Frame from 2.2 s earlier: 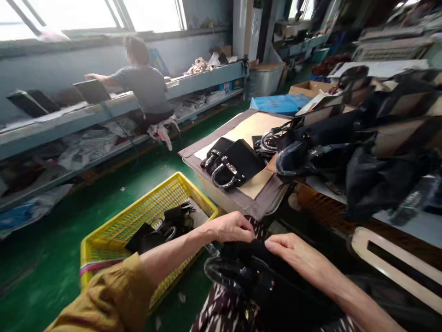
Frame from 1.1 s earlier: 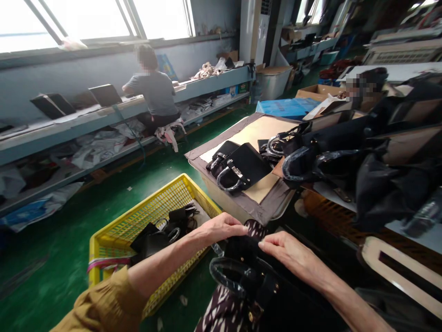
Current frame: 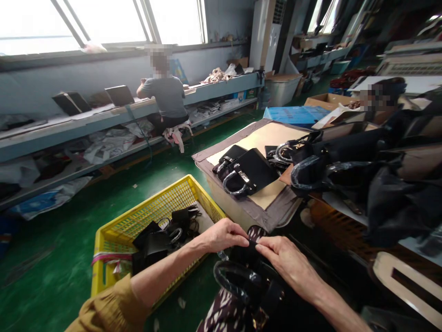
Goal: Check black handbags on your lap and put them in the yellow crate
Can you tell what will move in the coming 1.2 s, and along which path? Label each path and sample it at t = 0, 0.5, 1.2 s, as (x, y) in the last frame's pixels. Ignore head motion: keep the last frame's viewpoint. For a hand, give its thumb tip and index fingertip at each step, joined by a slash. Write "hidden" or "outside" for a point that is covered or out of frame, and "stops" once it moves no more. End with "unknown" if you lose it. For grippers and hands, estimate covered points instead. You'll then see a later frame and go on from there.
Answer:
black handbag with wrapped handles: (266, 290) (266, 295) (280, 310)
left hand: (248, 244)/(249, 243) (249, 243)/(251, 248) (247, 254)/(241, 260)
right hand: (258, 244)/(268, 262) (252, 244)/(258, 260) (302, 280)/(309, 300)

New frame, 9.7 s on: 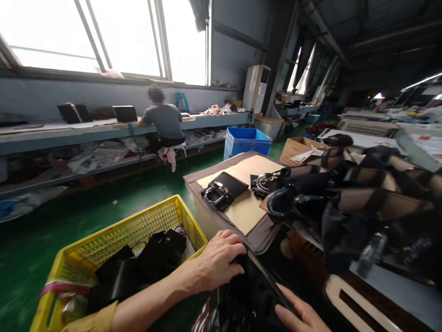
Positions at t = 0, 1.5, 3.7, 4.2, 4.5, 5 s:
black handbag with wrapped handles: (249, 297) (259, 310) hidden hidden (244, 280) (265, 306)
left hand: (246, 276)/(247, 260) (260, 270)/(257, 267) unknown

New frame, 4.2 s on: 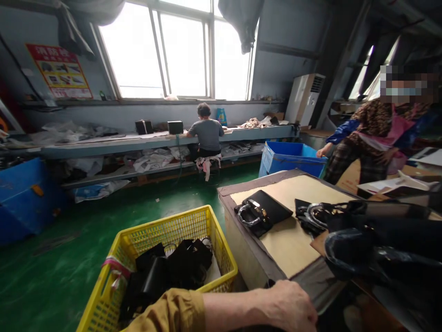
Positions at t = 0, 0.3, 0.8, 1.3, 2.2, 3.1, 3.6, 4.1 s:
left hand: outside/(306, 330) outside/(310, 328) (313, 323)/(309, 327) (316, 327)/(312, 329) (315, 323)/(311, 328) (313, 325)/(310, 328) (305, 316)/(302, 322) (308, 317)/(301, 321)

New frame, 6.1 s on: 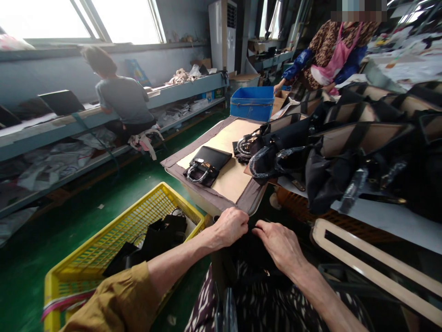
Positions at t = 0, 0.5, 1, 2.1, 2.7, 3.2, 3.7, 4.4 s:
black handbag with wrapped handles: (249, 266) (251, 267) (248, 275) (246, 285) (243, 285) (246, 262) (237, 267) (236, 278)
left hand: (244, 227)/(243, 233) (236, 241)/(238, 208) unknown
right hand: (256, 229)/(257, 236) (258, 233)/(262, 246) (269, 243)/(273, 254) (259, 238)/(261, 249) (249, 236)/(245, 233) unknown

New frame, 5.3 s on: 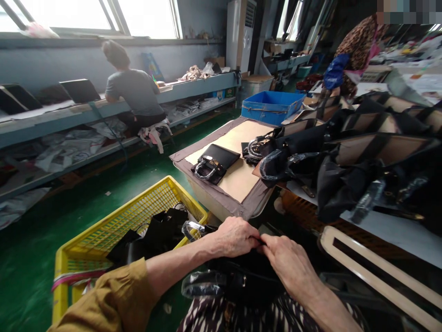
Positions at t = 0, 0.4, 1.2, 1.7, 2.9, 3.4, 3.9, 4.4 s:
black handbag with wrapped handles: (243, 275) (245, 268) (244, 269) (246, 270) (253, 274) (252, 275) (251, 273) (249, 273)
left hand: (258, 244)/(257, 245) (230, 246)/(237, 231) (241, 232)/(240, 235) (240, 230)/(240, 235) (236, 221)/(238, 230) (236, 232)/(235, 237) (232, 238)/(234, 235) (228, 231)/(228, 236)
right hand: (264, 245)/(262, 251) (268, 248)/(267, 258) (265, 244)/(266, 256) (264, 242)/(269, 256) (259, 237)/(262, 253) (257, 238)/(259, 253) (254, 237)/(240, 237) (247, 235)/(242, 244)

